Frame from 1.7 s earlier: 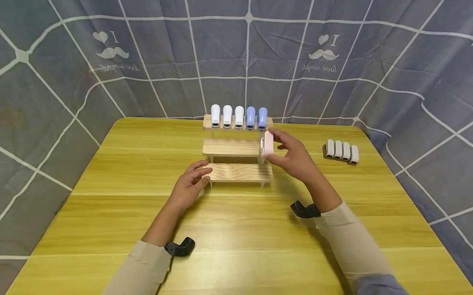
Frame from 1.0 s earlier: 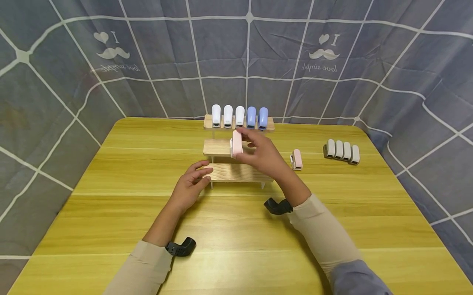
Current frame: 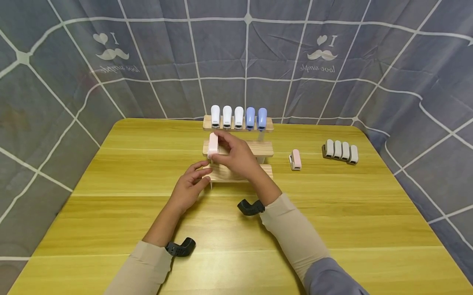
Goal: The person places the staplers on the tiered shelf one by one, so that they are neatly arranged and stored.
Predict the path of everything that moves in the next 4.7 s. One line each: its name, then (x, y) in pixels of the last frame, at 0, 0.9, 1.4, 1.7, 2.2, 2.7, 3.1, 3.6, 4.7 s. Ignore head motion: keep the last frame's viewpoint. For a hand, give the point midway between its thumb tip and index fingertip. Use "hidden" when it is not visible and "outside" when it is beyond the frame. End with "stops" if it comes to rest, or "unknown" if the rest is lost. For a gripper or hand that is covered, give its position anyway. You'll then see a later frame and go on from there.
right hand: (208, 143) (208, 143) (209, 143) (209, 142) (211, 142) (230, 143) (261, 142) (290, 145) (292, 153)

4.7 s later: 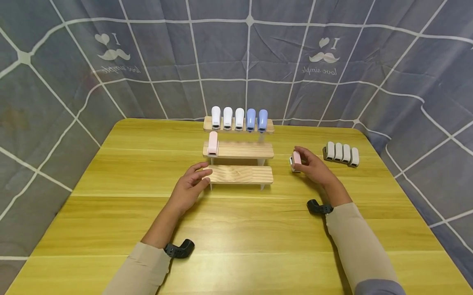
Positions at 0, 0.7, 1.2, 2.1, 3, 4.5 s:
pink mini stapler: (296, 161) (297, 162) (298, 163) (296, 160) (291, 152) (231, 147)
right hand: (293, 155) (294, 160) (294, 161) (294, 157) (287, 149) (226, 146)

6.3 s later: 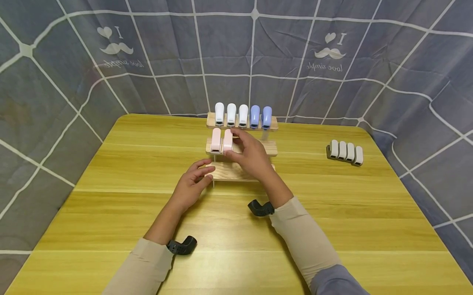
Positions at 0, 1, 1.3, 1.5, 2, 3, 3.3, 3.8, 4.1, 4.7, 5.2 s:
right hand: (223, 141) (223, 140) (223, 141) (224, 141) (248, 144) (347, 154) (356, 151) (357, 150) (355, 147) (354, 147) (355, 154)

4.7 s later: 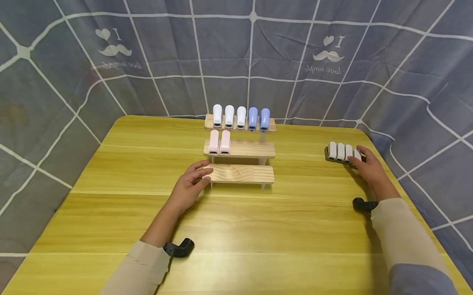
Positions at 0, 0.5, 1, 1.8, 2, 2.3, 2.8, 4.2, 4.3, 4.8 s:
pale green mini stapler: (357, 157) (358, 161) (357, 166) (356, 167) (357, 166) (354, 164) (339, 157) (273, 144) (268, 143) (247, 144)
right hand: (352, 150) (353, 156) (356, 162) (355, 163) (355, 163) (351, 161) (336, 157) (268, 142) (263, 142) (243, 143)

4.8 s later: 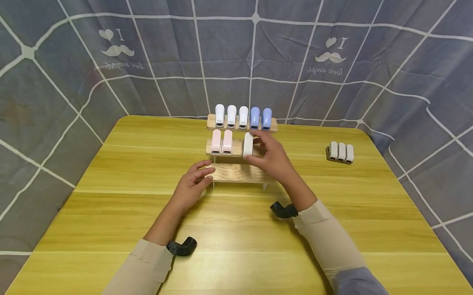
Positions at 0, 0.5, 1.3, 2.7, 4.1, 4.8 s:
right hand: (244, 145) (236, 145) (236, 143) (236, 144) (350, 149) (354, 150)

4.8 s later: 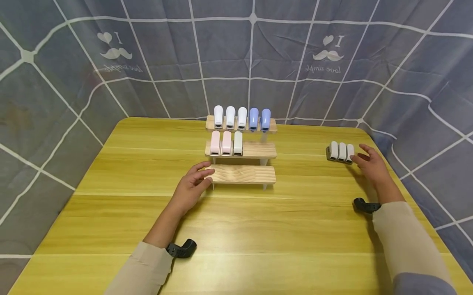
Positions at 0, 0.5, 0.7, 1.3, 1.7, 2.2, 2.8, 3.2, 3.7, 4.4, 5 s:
pale green mini stapler: (350, 153) (350, 152) (346, 154) (344, 155) (343, 156) (342, 158) (343, 157) (336, 153) (321, 149) (290, 148) (267, 148)
right hand: (355, 148) (350, 150) (348, 151) (344, 153) (343, 154) (341, 156) (343, 154) (335, 152) (319, 147) (288, 146) (264, 146)

